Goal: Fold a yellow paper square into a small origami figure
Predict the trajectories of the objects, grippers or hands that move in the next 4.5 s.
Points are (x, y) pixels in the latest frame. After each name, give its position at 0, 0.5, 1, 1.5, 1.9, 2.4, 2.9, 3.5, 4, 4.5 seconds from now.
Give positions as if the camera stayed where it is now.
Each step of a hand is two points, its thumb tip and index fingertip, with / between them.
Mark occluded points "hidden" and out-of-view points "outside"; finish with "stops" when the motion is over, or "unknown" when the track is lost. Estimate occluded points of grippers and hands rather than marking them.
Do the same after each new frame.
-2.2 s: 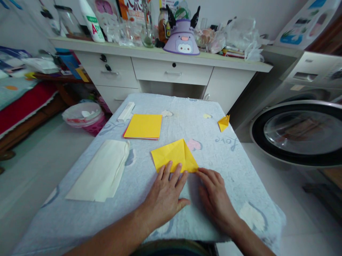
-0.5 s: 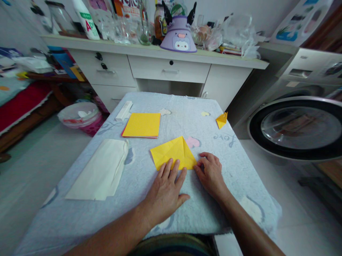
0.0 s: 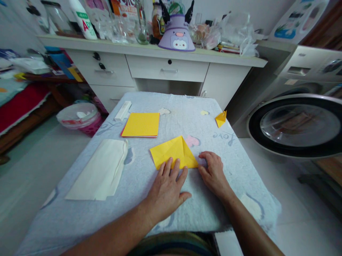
left hand: (191, 195)/(187, 168) (191, 194)/(187, 168) (190, 193)/(189, 168) (191, 194)/(188, 168) (191, 195)/(188, 169) (187, 194)/(187, 169) (188, 194)/(187, 169) (186, 196)/(183, 168) (179, 195)/(182, 168) (177, 195)/(181, 167)
right hand: (202, 166)/(199, 158) (198, 165)/(197, 166) (198, 164)/(197, 165) (191, 166)/(197, 164) (193, 165)/(197, 164) (197, 164)/(198, 163) (211, 163)/(205, 158) (195, 176)/(183, 168) (186, 178)/(180, 169) (184, 184)/(180, 172)

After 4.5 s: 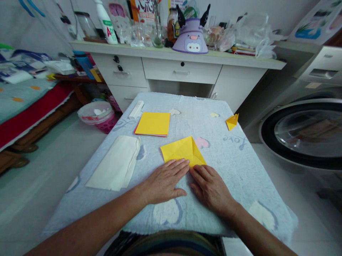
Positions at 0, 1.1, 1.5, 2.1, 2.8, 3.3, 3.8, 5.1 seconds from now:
left hand: (185, 194)/(190, 167) (162, 190)/(167, 172) (161, 188)/(167, 171) (171, 170)/(169, 169) (171, 166)/(173, 164) (171, 167)/(176, 162) (167, 164)/(175, 161) (168, 165)/(177, 158)
right hand: (192, 184)/(188, 172) (183, 190)/(183, 170) (201, 188)/(202, 170) (181, 159)/(184, 157) (184, 157)/(185, 158) (184, 157)/(184, 157) (173, 164)/(178, 160) (188, 166)/(188, 150)

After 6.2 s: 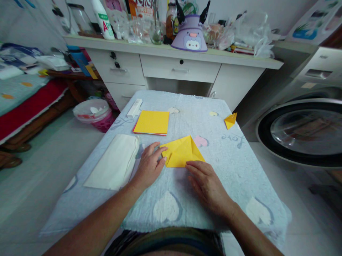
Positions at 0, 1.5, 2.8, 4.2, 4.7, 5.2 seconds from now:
yellow origami paper sheet: (182, 153) (177, 145) (178, 158) stops
left hand: (163, 157)/(167, 149) (154, 157)/(162, 150) (175, 175)/(176, 176) (169, 165)/(169, 167) (168, 164)/(167, 166) (167, 163)/(165, 166)
right hand: (191, 178)/(184, 169) (191, 166)/(185, 168) (198, 173)/(196, 174) (199, 170)/(198, 173) stops

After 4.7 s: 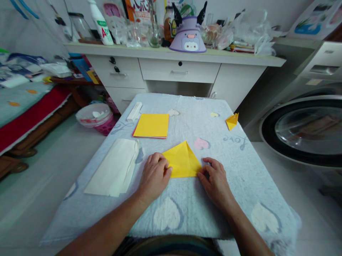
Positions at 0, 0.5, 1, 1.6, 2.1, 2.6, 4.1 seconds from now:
left hand: (169, 168)/(168, 170) (167, 167)/(166, 170) (167, 166)/(165, 170) (167, 166)/(166, 163) (176, 181)/(179, 171) (186, 192)/(181, 171) (187, 195)/(188, 176)

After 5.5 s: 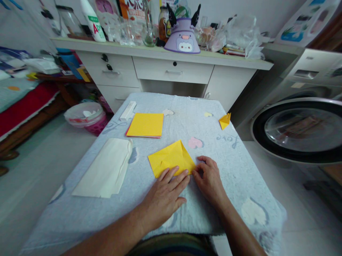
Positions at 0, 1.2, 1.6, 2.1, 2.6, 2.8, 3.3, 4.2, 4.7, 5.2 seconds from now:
left hand: (184, 198)/(190, 179) (186, 200)/(191, 177) (186, 200)/(190, 176) (186, 199)/(190, 176) (187, 199)/(191, 177) (186, 200)/(191, 177) (187, 201)/(190, 176) (159, 203)/(164, 180) (157, 203)/(159, 181) (155, 193)/(157, 178)
right hand: (195, 171)/(195, 173) (197, 170)/(197, 172) (193, 171)/(197, 170) (198, 170)/(200, 168) (204, 169)/(203, 162) (196, 169)/(199, 160) (196, 177)/(188, 164) (176, 193)/(170, 175) (188, 194)/(181, 177) (201, 179)/(200, 179)

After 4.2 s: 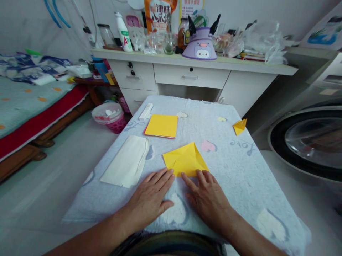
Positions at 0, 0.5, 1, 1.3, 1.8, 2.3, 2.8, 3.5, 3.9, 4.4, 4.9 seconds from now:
left hand: (171, 200)/(177, 178) (169, 200)/(172, 179) (169, 190)/(170, 176) (169, 156)/(175, 153) (171, 154)/(178, 151) (169, 178)/(179, 165) (187, 184)/(186, 184) (176, 184)/(182, 183) (181, 179)/(184, 180) (178, 171)/(174, 176) (175, 168)/(173, 173)
right hand: (188, 193)/(182, 175) (199, 196)/(193, 178) (214, 182)/(212, 182) (190, 172)/(185, 160) (204, 171)/(197, 172) (207, 180)/(207, 164) (211, 177)/(208, 166) (206, 178)/(201, 179) (206, 178)/(202, 178) (205, 176)/(203, 177) (204, 174)/(204, 177)

